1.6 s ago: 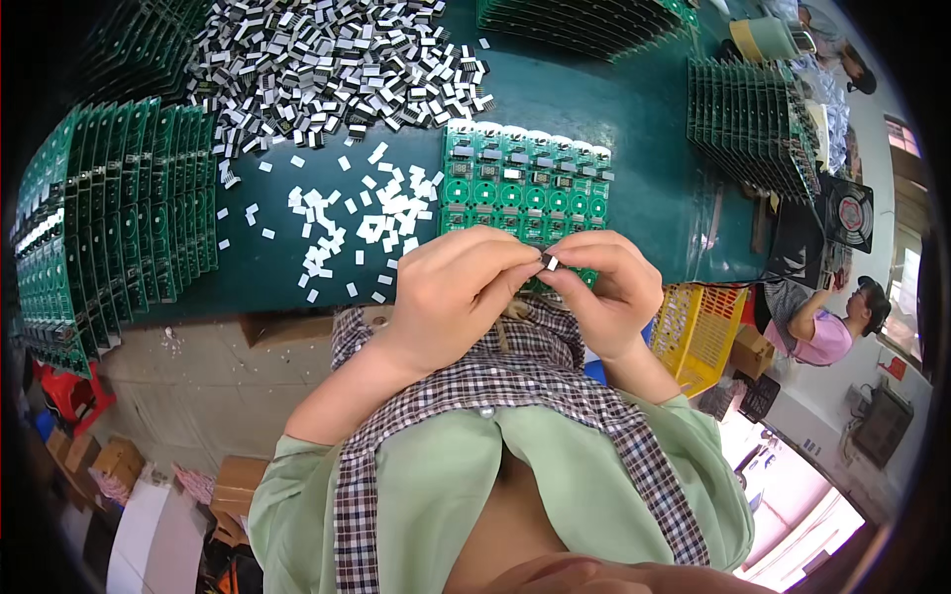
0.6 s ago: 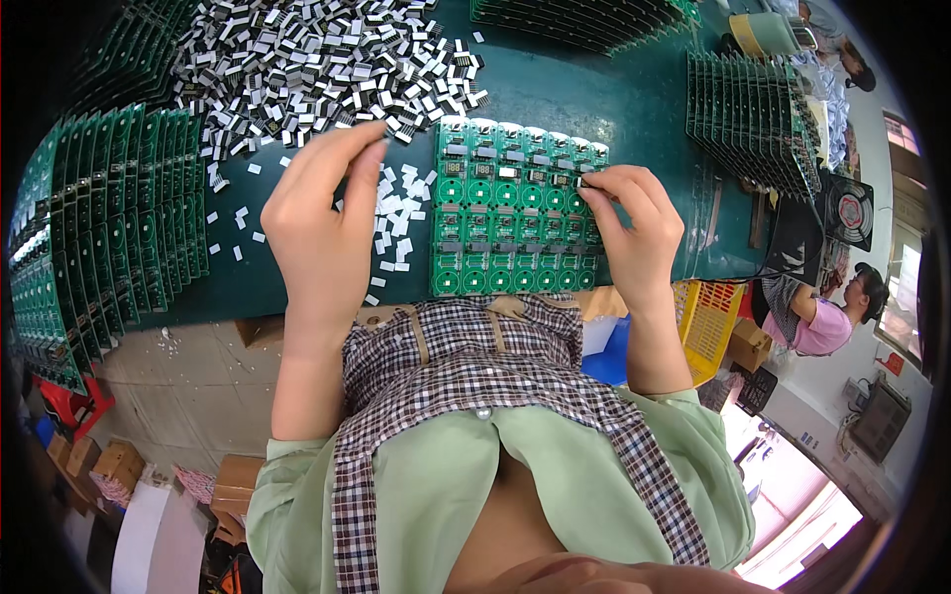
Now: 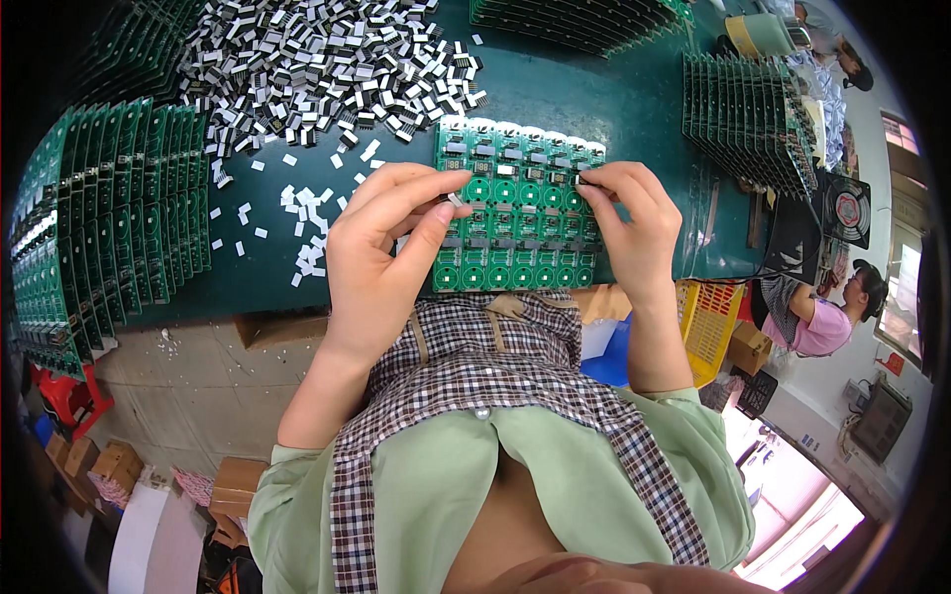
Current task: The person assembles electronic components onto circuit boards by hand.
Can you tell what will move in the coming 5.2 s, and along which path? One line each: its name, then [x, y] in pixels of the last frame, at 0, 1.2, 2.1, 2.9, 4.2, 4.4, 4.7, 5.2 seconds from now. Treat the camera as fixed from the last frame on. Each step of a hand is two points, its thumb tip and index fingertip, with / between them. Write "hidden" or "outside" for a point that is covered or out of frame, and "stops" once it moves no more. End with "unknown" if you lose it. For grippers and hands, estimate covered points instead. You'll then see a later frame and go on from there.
small black-and-white foam pad: [453, 199] [545, 269] [554, 267] [594, 182] hidden hidden hidden hidden
small black-and-white foam pad: hidden hidden hidden [408, 145] [508, 288] [506, 282] [504, 263] [487, 256]
left hand: [444, 206]/[463, 177] [525, 277]/[520, 265] [531, 272]/[533, 257] [401, 158]/[412, 134] [490, 287]/[481, 278] [493, 289]/[492, 270] [478, 270]/[478, 257] [360, 153]/[369, 127]
right hand: [586, 187]/[591, 177] [533, 282]/[546, 250] [548, 277]/[564, 255] [606, 195]/[607, 183] [499, 295]/[511, 265] [500, 295]/[508, 267] [504, 275]/[512, 251] [500, 259]/[494, 244]

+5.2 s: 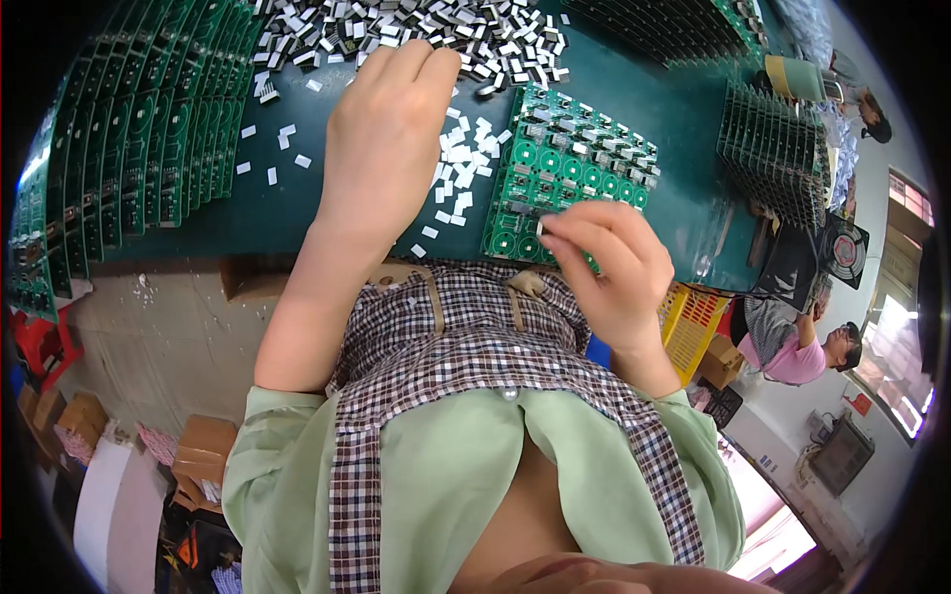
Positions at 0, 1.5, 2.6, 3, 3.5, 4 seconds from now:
small black-and-white foam pad: hidden [553, 275] [539, 220] [536, 218] hidden hidden
small black-and-white foam pad: hidden hidden hidden [487, 116] [562, 237] [571, 244]
left hand: [425, 97]/[444, 71] [526, 273]/[526, 260] [472, 109]/[501, 88] [474, 125]/[493, 91] [552, 244]/[558, 220] [550, 248]/[557, 229]
right hand: [551, 232]/[553, 216] [536, 285]/[549, 255] [550, 233]/[552, 218] [549, 233]/[548, 220] [551, 253]/[576, 248] [570, 245]/[586, 238]

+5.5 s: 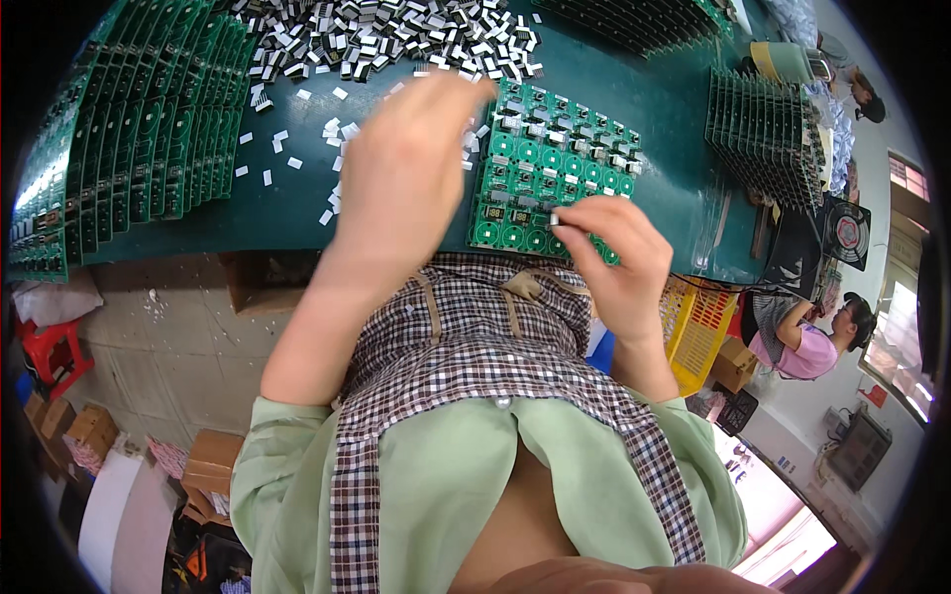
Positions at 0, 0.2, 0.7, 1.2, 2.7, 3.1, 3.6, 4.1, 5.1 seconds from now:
small black-and-white foam pad: hidden hidden [450, 113] [467, 158] [557, 239] [554, 230] [544, 211] hidden hidden
small black-and-white foam pad: hidden hidden hidden hidden hidden hidden [443, 169] [445, 163] [533, 233]
left hand: [471, 120]/[478, 100] [441, 87]/[451, 63] [443, 121]/[447, 103] [466, 172]/[474, 146] [518, 250]/[537, 236] [512, 252]/[530, 233] [453, 178]/[463, 149] [455, 173]/[464, 148] [522, 247]/[529, 212]
right hand: [566, 227]/[578, 209] [555, 233]/[557, 218] [556, 232]/[558, 220] [555, 226]/[557, 214] [562, 248]/[560, 229] [559, 242]/[558, 221] [555, 220]/[559, 207] unknown

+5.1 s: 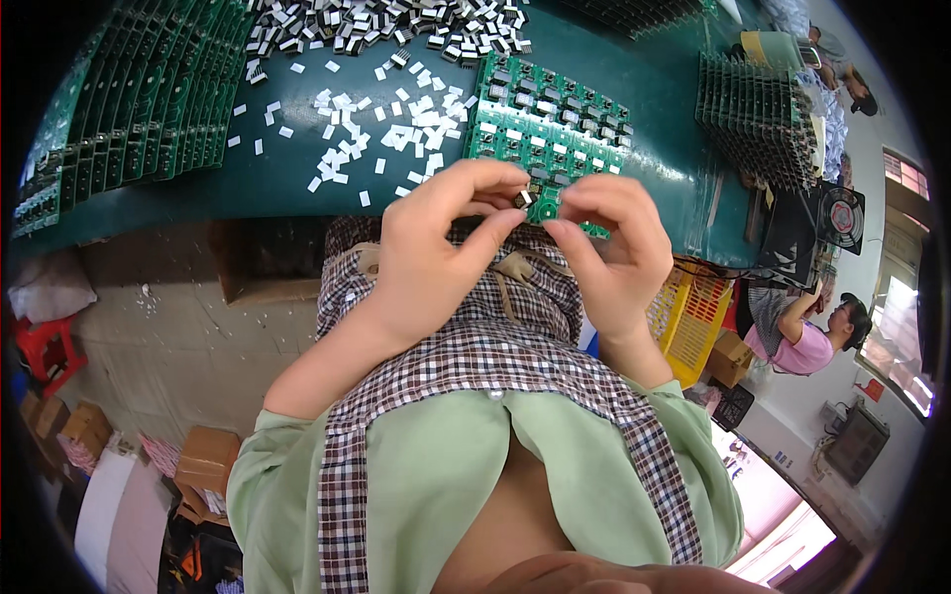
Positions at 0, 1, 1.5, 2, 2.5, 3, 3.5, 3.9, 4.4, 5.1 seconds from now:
small black-and-white foam pad: [523, 199] [551, 229] [552, 247] [559, 240] [583, 210] [568, 218] [555, 195] [555, 195] hidden hidden
small black-and-white foam pad: [400, 58] [400, 58] [400, 58] [400, 58] [400, 58] [400, 58] hidden hidden hidden [554, 218]
left hand: [512, 213]/[519, 178] [528, 239]/[528, 223] [531, 245]/[533, 232] [537, 241]/[540, 224] [535, 225]/[538, 211] [533, 220]/[542, 205] [412, 82]/[405, 60] [408, 78]/[408, 60] [529, 220]/[534, 175] [534, 214]/[538, 199]
right hand: [541, 225]/[562, 191] [540, 243]/[557, 205] [534, 261]/[551, 230] [549, 254]/[565, 225] [574, 224]/[587, 200] [561, 230]/[575, 207] [565, 203]/[570, 192] [565, 204]/[569, 195] [545, 243]/[560, 201] [540, 230]/[558, 221]

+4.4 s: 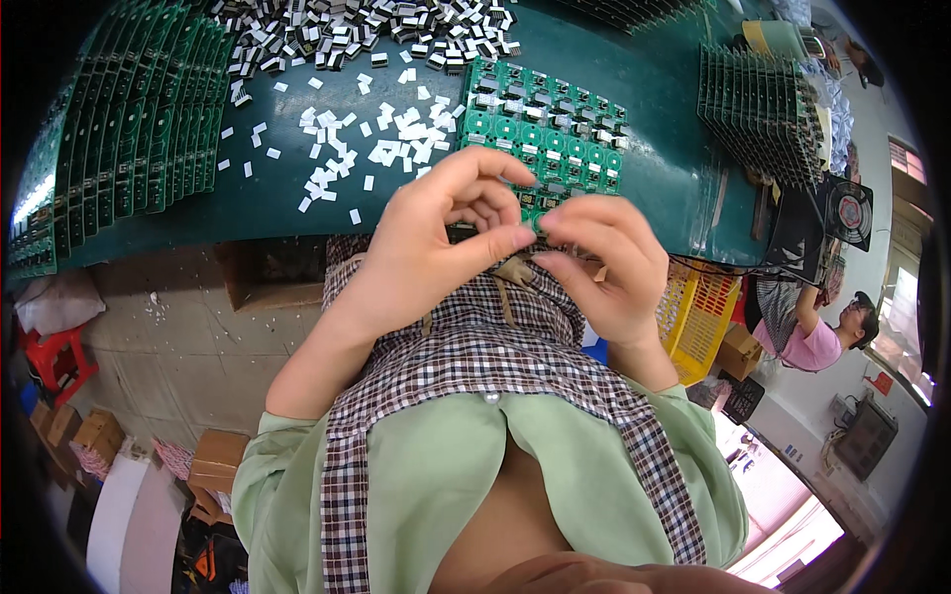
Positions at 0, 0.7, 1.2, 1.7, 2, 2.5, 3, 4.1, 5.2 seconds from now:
small black-and-white foam pad: hidden [545, 231] [555, 257] [572, 246] [599, 213] [571, 204] hidden hidden hidden
small black-and-white foam pad: [379, 59] [379, 59] [379, 59] [379, 59] [379, 59] [460, 128] [553, 226] [583, 243] [594, 210]
left hand: [522, 232]/[526, 184] [527, 224]/[532, 208] [530, 255]/[529, 239] [542, 250]/[549, 233] [495, 169]/[513, 145] [380, 74]/[388, 55] [526, 228]/[530, 190] [551, 243]/[553, 230] [418, 108]/[422, 82]
right hand: [540, 253]/[553, 212] [535, 239]/[552, 230] [537, 274]/[553, 239] [558, 257]/[574, 235] [590, 224]/[603, 207] [576, 217]/[580, 204] [547, 248]/[569, 212] [568, 251]/[587, 234] [595, 220]/[600, 208]

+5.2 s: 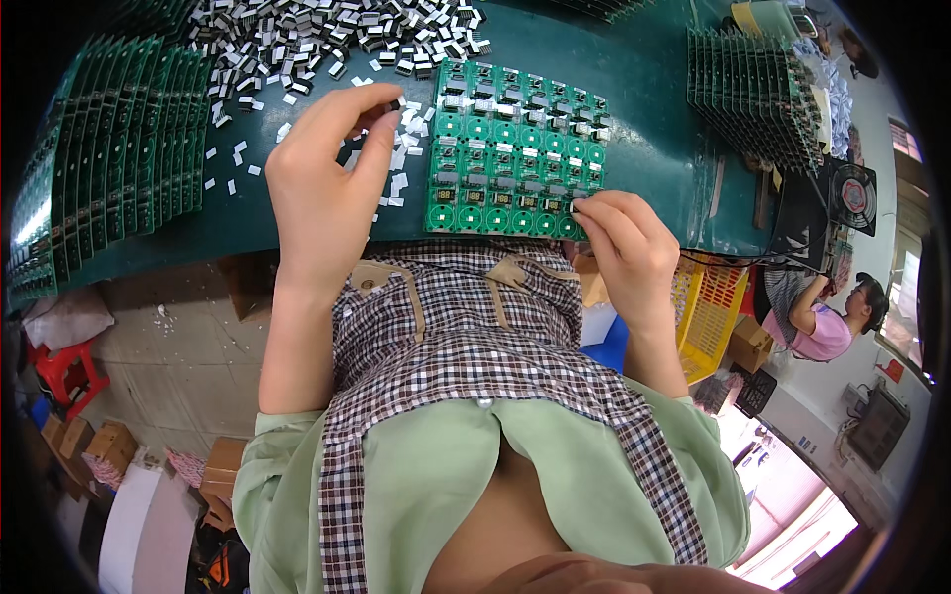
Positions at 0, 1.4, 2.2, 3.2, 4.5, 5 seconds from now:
small black-and-white foam pad: [397, 104] [553, 258] [556, 254] [593, 209] [590, 211] hidden
left hand: [388, 117]/[390, 91] [531, 266]/[529, 250] [530, 258]/[546, 237] [353, 112]/[337, 117] [356, 111]/[342, 115] [441, 241]/[411, 135]
right hand: [583, 218]/[586, 205] [544, 268]/[555, 240] [551, 267]/[564, 241] [600, 219]/[605, 206] [600, 220]/[603, 209] [571, 241]/[611, 173]

